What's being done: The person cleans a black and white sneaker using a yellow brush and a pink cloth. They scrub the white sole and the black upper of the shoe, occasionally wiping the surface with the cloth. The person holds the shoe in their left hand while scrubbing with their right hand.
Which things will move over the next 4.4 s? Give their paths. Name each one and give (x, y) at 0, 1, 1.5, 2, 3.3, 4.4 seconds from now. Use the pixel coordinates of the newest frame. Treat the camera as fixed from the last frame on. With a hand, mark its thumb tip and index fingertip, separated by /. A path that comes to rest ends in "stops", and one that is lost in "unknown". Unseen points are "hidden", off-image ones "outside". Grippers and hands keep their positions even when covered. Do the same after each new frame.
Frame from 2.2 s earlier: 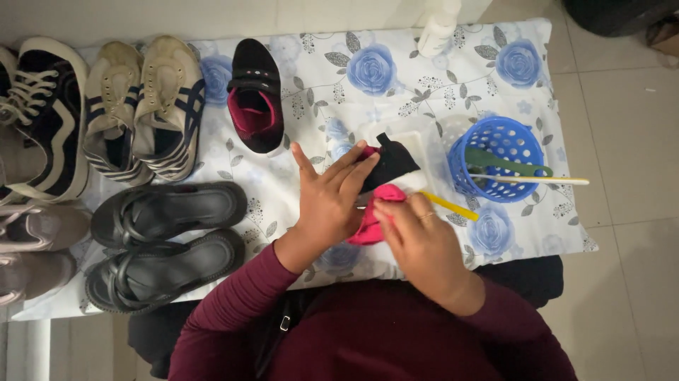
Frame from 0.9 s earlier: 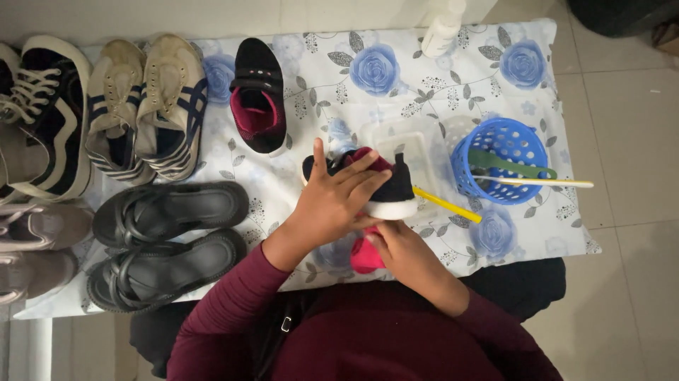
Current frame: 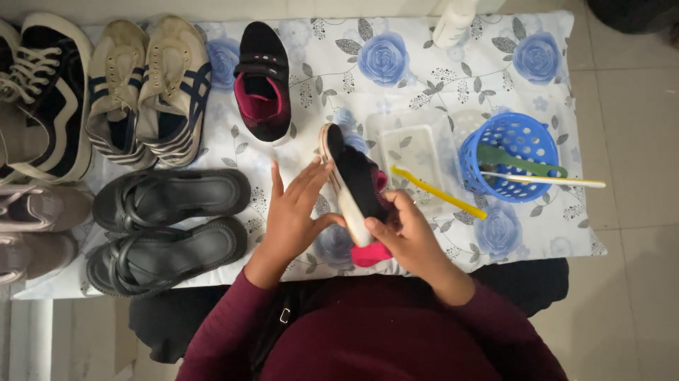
yellow toothbrush: (438, 193) (438, 193) (427, 188) (428, 189) (362, 218) (360, 209)
left hand: (350, 225)/(331, 167) (368, 258)/(329, 198) (382, 265)/(342, 196) (375, 257)/(345, 196) (361, 257)/(326, 181) (337, 258)/(359, 175)
right hand: (370, 221)/(377, 204) (378, 245)/(380, 228) (440, 202)/(431, 185) (447, 218)/(434, 189) (392, 216)/(386, 223) (386, 209)/(384, 214)

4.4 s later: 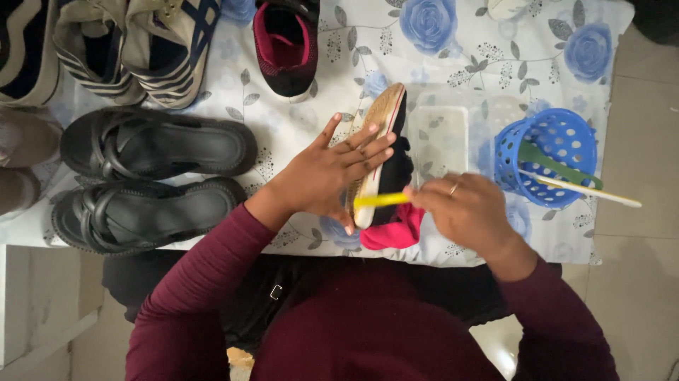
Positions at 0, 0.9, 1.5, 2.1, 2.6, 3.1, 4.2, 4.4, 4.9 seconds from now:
yellow toothbrush: (404, 198) (401, 212) (391, 215) (403, 209) (403, 216) (401, 214) (399, 212) (410, 210) (383, 231)
left hand: (352, 240)/(391, 153) (338, 223)/(392, 156) (345, 225)/(395, 153) (348, 221)/(394, 153) stops
right hand: (420, 197)/(415, 202) (423, 207)/(398, 210) (396, 218)/(384, 218) (408, 199)/(398, 210) (402, 214)/(401, 220) (400, 211)/(399, 219) (404, 205)/(394, 212) (413, 205)/(406, 214) (384, 227)/(377, 229)

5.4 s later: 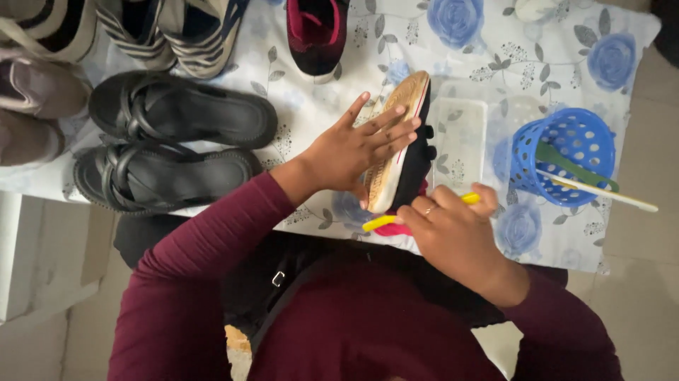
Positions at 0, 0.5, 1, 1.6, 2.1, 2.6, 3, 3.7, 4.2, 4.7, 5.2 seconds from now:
black sneaker with white sole and pink lining: (402, 145) (401, 144) (400, 147) (403, 145) (406, 144) (416, 143) (415, 143) (412, 138) stops
pink cloth: (394, 228) (394, 228) (394, 228) (394, 228) (394, 228) (428, 211) (426, 211) (393, 216) (382, 208) (382, 215) (403, 237)
yellow toothbrush: (418, 213) (402, 215) (417, 213) (492, 161) (469, 168) (474, 159) stops
left hand: (365, 209)/(416, 137) (361, 207)/(414, 136) (363, 200)/(413, 137) (363, 193)/(414, 133) (371, 204)/(406, 132) (385, 208)/(417, 127) (387, 208)/(415, 126) (382, 208)/(413, 134) (367, 187)/(408, 137) (374, 202)/(409, 136) (381, 210)/(410, 133)
right hand: (406, 218)/(413, 216) (392, 220)/(394, 215) (401, 212)/(409, 223) (532, 183)/(501, 155) (481, 188)/(479, 173) (386, 223)/(385, 218) (385, 219)/(384, 214) (395, 210)/(397, 207) (386, 183)/(394, 175) (390, 206)/(391, 191) (403, 225)/(396, 216)

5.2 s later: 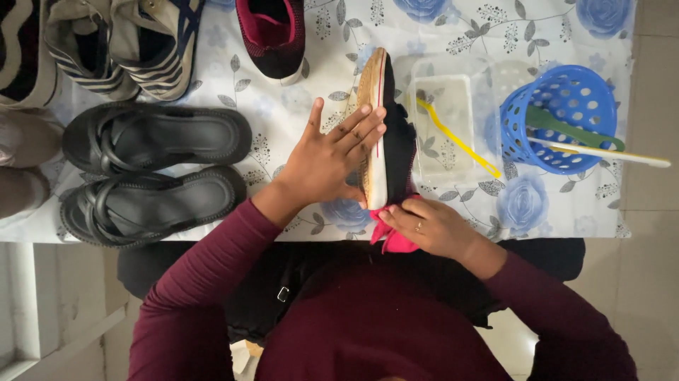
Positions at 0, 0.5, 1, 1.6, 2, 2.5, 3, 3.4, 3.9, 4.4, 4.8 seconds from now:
pink cloth: (396, 232) (387, 216) (397, 225) stops
yellow toothbrush: (458, 140) (458, 140) (454, 135) (454, 138) (474, 140) (459, 150) (457, 147) (465, 141) (424, 163) (416, 161) (425, 153)
right hand: (393, 220)/(384, 213) (369, 237)/(370, 231) (464, 145)/(460, 127) (471, 164)/(463, 140) (487, 161)/(477, 140) (470, 171)/(458, 145) (473, 172)/(461, 145) (506, 150)/(481, 136) (415, 166)/(424, 157) (404, 168)/(418, 158) (414, 153)/(431, 151)

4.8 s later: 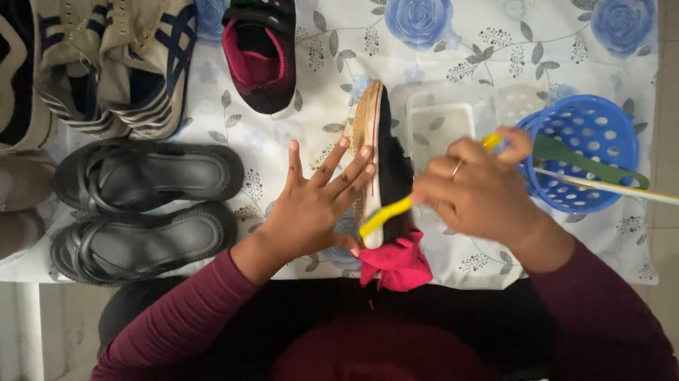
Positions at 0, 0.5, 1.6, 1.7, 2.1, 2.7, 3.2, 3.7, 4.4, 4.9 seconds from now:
yellow toothbrush: (422, 194) (408, 224) (410, 237) (401, 245) (406, 242) (435, 219) (434, 216) (437, 212) (409, 250) (407, 255)
left hand: (358, 253)/(373, 168) (343, 242)/(374, 168) (346, 186)/(377, 166) (352, 187)/(379, 166) (337, 184)/(379, 167) (356, 246)/(378, 168) (339, 289)/(378, 170) (374, 268)/(373, 186) (344, 192)/(388, 175) (347, 217)/(389, 177)
right hand: (409, 198)/(428, 194) (401, 222)/(411, 225) (378, 233)/(419, 248) (375, 240)/(409, 258) (373, 236)/(415, 251) (412, 201)/(443, 215) (409, 199)/(439, 213) (412, 192)/(443, 212) (407, 248)/(386, 247) (414, 251)/(389, 254)

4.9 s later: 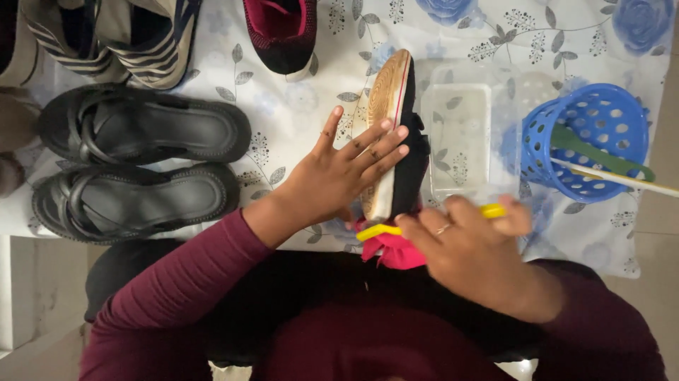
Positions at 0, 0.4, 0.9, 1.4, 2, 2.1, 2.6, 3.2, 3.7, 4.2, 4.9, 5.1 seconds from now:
yellow toothbrush: (424, 224) (415, 225) (416, 223) (427, 210) (443, 201) (448, 185) (431, 220) (431, 223) (460, 187) (455, 193) (450, 181) (449, 180)
left hand: (357, 189)/(408, 147) (361, 155)/(408, 144) (357, 158)/(407, 146) (359, 157)/(408, 145) (351, 152)/(409, 147) (366, 154)/(410, 146) (355, 153)/(409, 148) (359, 156)/(407, 147) (364, 179)/(409, 147) (382, 230)/(381, 117) (368, 229)/(388, 124) (387, 228)/(390, 123)
right hand: (433, 221)/(406, 223) (412, 220)/(398, 224) (410, 219)/(403, 228) (436, 201)/(420, 222) (454, 187)/(435, 206) (457, 164)/(442, 194) (435, 207)/(424, 228) (438, 213)/(422, 232) (461, 176)/(450, 194) (459, 190)/(455, 192) (448, 176)/(446, 171) (445, 176)/(446, 168)

